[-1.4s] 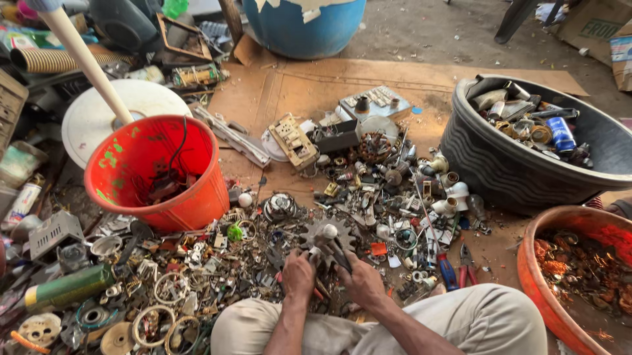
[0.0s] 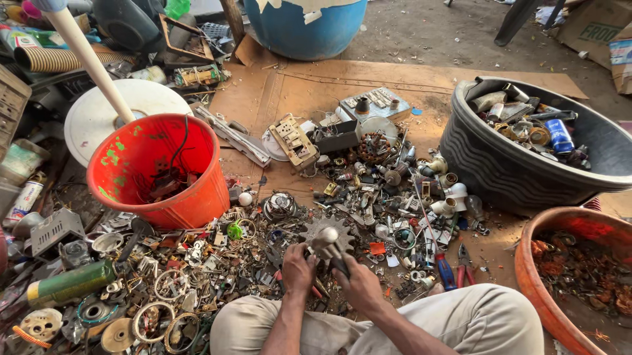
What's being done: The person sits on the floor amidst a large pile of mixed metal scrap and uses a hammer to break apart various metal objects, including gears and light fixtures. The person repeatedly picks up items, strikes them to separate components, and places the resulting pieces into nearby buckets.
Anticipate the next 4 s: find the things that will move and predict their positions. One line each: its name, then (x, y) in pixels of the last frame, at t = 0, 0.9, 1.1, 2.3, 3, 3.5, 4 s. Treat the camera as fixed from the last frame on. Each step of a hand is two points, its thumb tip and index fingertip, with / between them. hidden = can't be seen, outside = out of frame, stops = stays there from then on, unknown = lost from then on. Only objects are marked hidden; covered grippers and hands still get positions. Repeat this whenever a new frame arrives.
metal hammer with dark handle: (337, 255) (349, 297) (353, 296) (346, 285) (351, 284) (348, 279) (360, 285)
small white light bulb: (308, 253) (313, 256) (306, 272) hidden hidden hidden (232, 286)
left hand: (312, 254)/(305, 246) (323, 264)/(324, 249) (300, 253)/(294, 248) (307, 261)/(315, 239) (304, 270)/(296, 256) (219, 254)/(233, 251) (278, 242)/(264, 240)
right hand: (338, 270)/(344, 257) (324, 257)/(325, 250) (328, 239)/(329, 234) (334, 292)/(345, 276) (338, 286)/(346, 287) (337, 284)/(346, 285) (404, 225)/(417, 211)

